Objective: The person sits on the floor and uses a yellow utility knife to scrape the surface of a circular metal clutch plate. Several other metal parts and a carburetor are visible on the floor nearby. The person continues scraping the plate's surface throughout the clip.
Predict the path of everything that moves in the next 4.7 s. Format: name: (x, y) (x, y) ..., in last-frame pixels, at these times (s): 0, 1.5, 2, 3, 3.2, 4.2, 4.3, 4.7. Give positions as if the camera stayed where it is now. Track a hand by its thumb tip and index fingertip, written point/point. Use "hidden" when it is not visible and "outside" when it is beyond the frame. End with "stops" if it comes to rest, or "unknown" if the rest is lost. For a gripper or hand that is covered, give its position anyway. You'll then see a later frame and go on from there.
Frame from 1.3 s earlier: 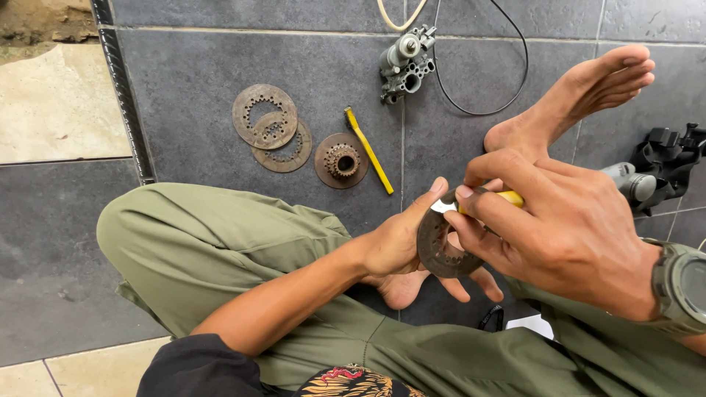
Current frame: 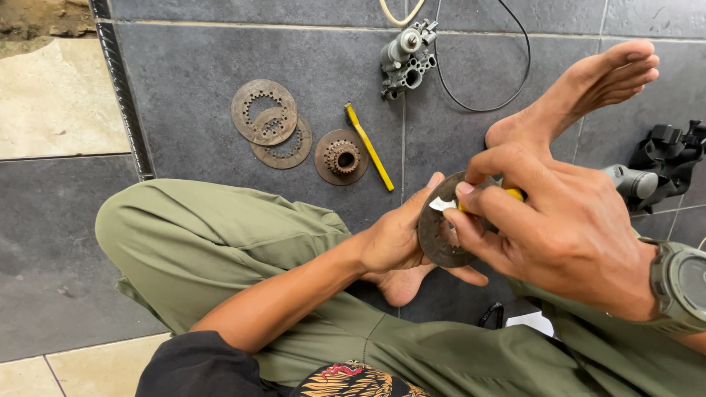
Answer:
circular metal clutch plate: (457, 219) (453, 211) (453, 208) (453, 202) stops
left hand: (438, 176)/(501, 206) (431, 172)/(478, 211) (430, 169)/(469, 213) (428, 168)/(483, 160) (431, 167)/(481, 138) (426, 162)/(472, 135) stops
right hand: (462, 206)/(492, 203) (454, 206)/(475, 198) (452, 208)/(472, 199) (452, 202)/(471, 196) (451, 202)/(471, 194) (451, 206)/(466, 198) (452, 204)/(468, 196) (448, 201)/(473, 196)

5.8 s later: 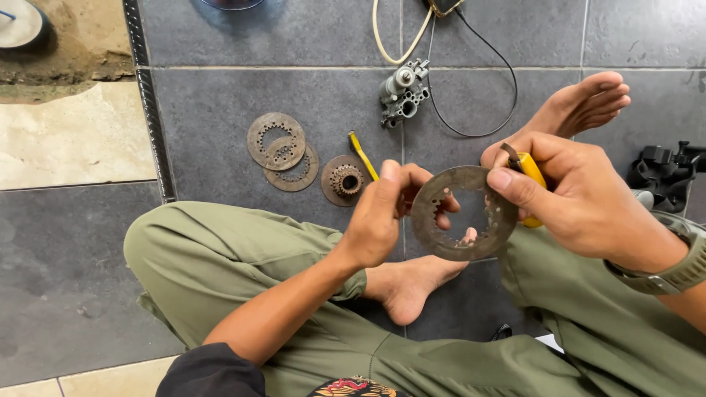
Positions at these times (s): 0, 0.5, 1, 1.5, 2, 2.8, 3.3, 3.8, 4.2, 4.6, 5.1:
circular metal clutch plate: (464, 213) (471, 220) (465, 236) (454, 233) (454, 230) (452, 222) stops
yellow utility knife: (528, 180) (526, 177) (513, 183) (510, 198) (502, 205) (494, 209) (496, 204) (494, 206) (489, 214) stops
left hand: (390, 164)/(443, 201) (406, 159)/(423, 216) (428, 181)/(506, 217) (429, 185)/(499, 204) (429, 196)/(485, 225) (427, 188)/(468, 168) (425, 196)/(485, 199) (427, 191)/(471, 169) stops
right hand: (495, 176)/(509, 189) (494, 178)/(493, 183) (483, 193)/(483, 198) (479, 212)/(488, 170) (459, 214)/(483, 212) (445, 219)/(471, 214) (445, 212)/(471, 205) (446, 213)/(477, 211) (440, 219)/(469, 215) stops

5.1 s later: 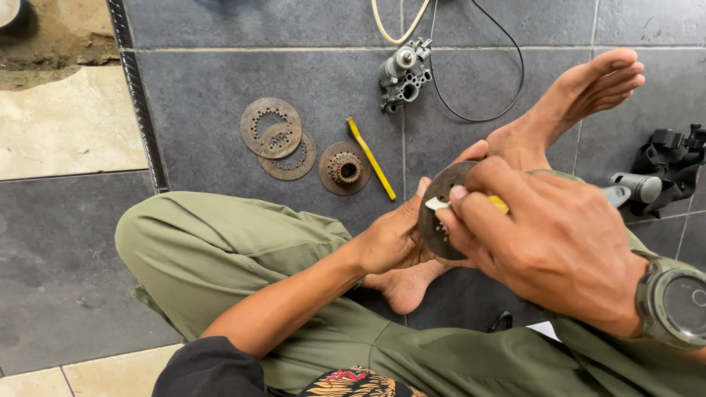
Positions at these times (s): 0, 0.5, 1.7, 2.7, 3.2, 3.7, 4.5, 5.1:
circular metal clutch plate: (457, 211) (455, 208) (455, 212) (464, 223) stops
yellow utility knife: (499, 203) (499, 199) (499, 198) (512, 186) (515, 183) (512, 189) (513, 183) (506, 192)
left hand: (426, 178)/(473, 154) (426, 175)/(477, 150) (429, 178)/(482, 157) (438, 182)/(511, 204) (430, 186)/(492, 198) (431, 186)/(494, 202) (432, 185)/(491, 187) (430, 185)/(493, 202)
right hand: (447, 206)/(477, 206) (448, 204)/(483, 209) (444, 206)/(475, 202) (460, 190)/(486, 179) (447, 193)/(488, 199) (449, 195)/(486, 205) (448, 184)/(487, 199) (441, 200)/(478, 209)

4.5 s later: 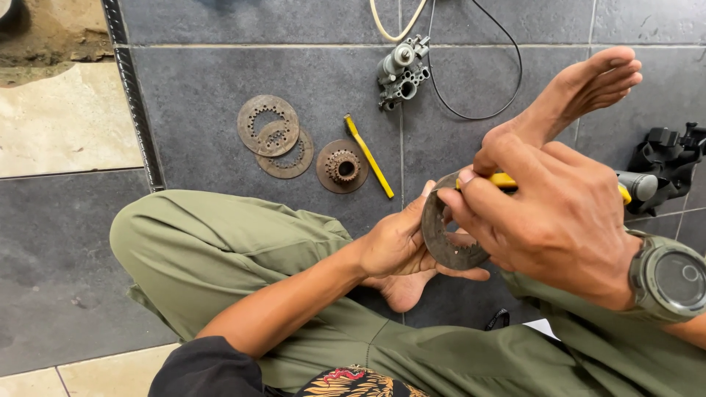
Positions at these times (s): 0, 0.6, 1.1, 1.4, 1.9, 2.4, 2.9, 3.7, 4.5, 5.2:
yellow utility knife: (512, 182) (505, 191) (506, 189) (511, 184) (515, 176) (513, 179) (510, 183) (506, 189) (505, 188) (501, 194)
left hand: (430, 184)/(489, 186) (428, 184)/(491, 200) (432, 182)/(494, 206) (432, 182)/(492, 187) (430, 180)/(495, 188) (432, 181)/(489, 182) (431, 183)/(489, 187) (428, 182)/(493, 199) (434, 184)/(499, 221) (432, 183)/(493, 217)
right hand: (447, 183)/(486, 198) (440, 199)/(477, 208) (439, 199)/(479, 205) (450, 187)/(479, 193) (461, 178)/(497, 191) (459, 183)/(488, 192) (455, 187)/(482, 192) (450, 194)/(474, 195) (449, 196)/(476, 196) (444, 198)/(471, 199)

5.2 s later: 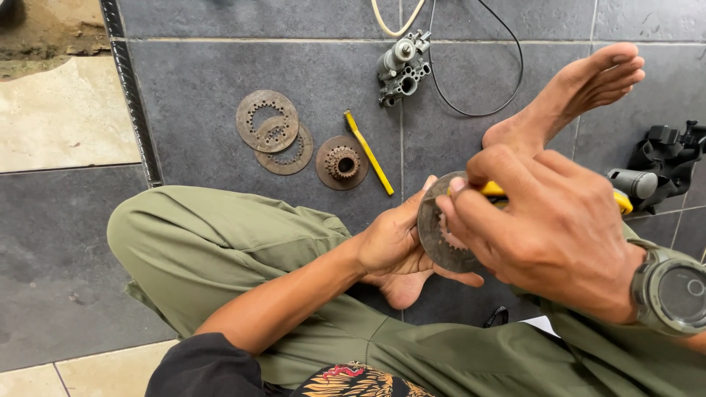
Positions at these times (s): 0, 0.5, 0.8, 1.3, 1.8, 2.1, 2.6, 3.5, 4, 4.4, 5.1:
circular metal clutch plate: (457, 222) (458, 225) (456, 225) (456, 225) (455, 225) (456, 226) (455, 230) (445, 238) (442, 237) (442, 238) (437, 231)
yellow utility knife: (503, 191) (502, 194) (502, 189) (503, 189) (501, 189) (500, 191) (497, 199) (488, 202) (486, 202) (491, 213) (494, 195)
left hand: (433, 179)/(493, 215) (435, 180)/(498, 216) (436, 179)/(503, 236) (436, 174)/(504, 246) (433, 175)/(501, 238) (435, 175)/(500, 249) (438, 180)/(501, 249) (433, 179)/(452, 286) (430, 178)/(445, 285) (430, 178)/(440, 291) (427, 173)/(481, 252)
right hand: (445, 195)/(473, 196) (446, 198)/(472, 201) (449, 191)/(476, 196) (450, 194)/(476, 195) (448, 191)/(477, 199) (446, 195)/(473, 197) (444, 206)/(473, 209) (433, 210)/(465, 216) (435, 212)/(459, 213) (436, 224)/(451, 226) (446, 214)/(460, 196)

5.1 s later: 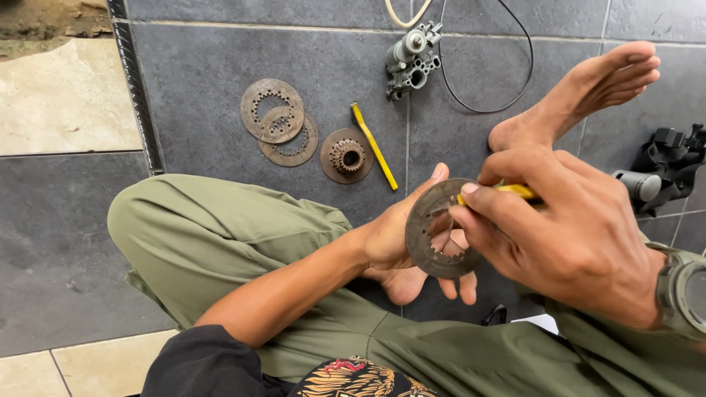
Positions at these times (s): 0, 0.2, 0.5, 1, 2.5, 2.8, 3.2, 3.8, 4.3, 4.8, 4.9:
circular metal clutch plate: (447, 228) (445, 225) (449, 216) (450, 225) (427, 174) (421, 166) (430, 177) (441, 196) (443, 203) (442, 207) (442, 208)
yellow utility knife: (512, 193) (499, 192) (491, 206) (489, 207) outside outside (571, 142) (491, 176) (483, 196) (477, 202) (482, 192)
left hand: (439, 169)/(491, 251) (441, 162)/(493, 250) (436, 160)/(495, 227) (445, 168)/(504, 229) (402, 120)/(474, 141) (395, 110)/(467, 132) (408, 122)/(479, 147) (429, 143)/(486, 157) (433, 155)/(478, 200) (432, 157)/(474, 207) (431, 159)/(487, 205)
right hand: (461, 210)/(476, 193) (456, 211)/(467, 184) (450, 223)/(463, 208) (444, 216)/(484, 226) outside outside (544, 159)/(559, 104) (471, 190)/(476, 162) (447, 212)/(447, 198) (443, 213)/(443, 196) (441, 207)/(449, 191)

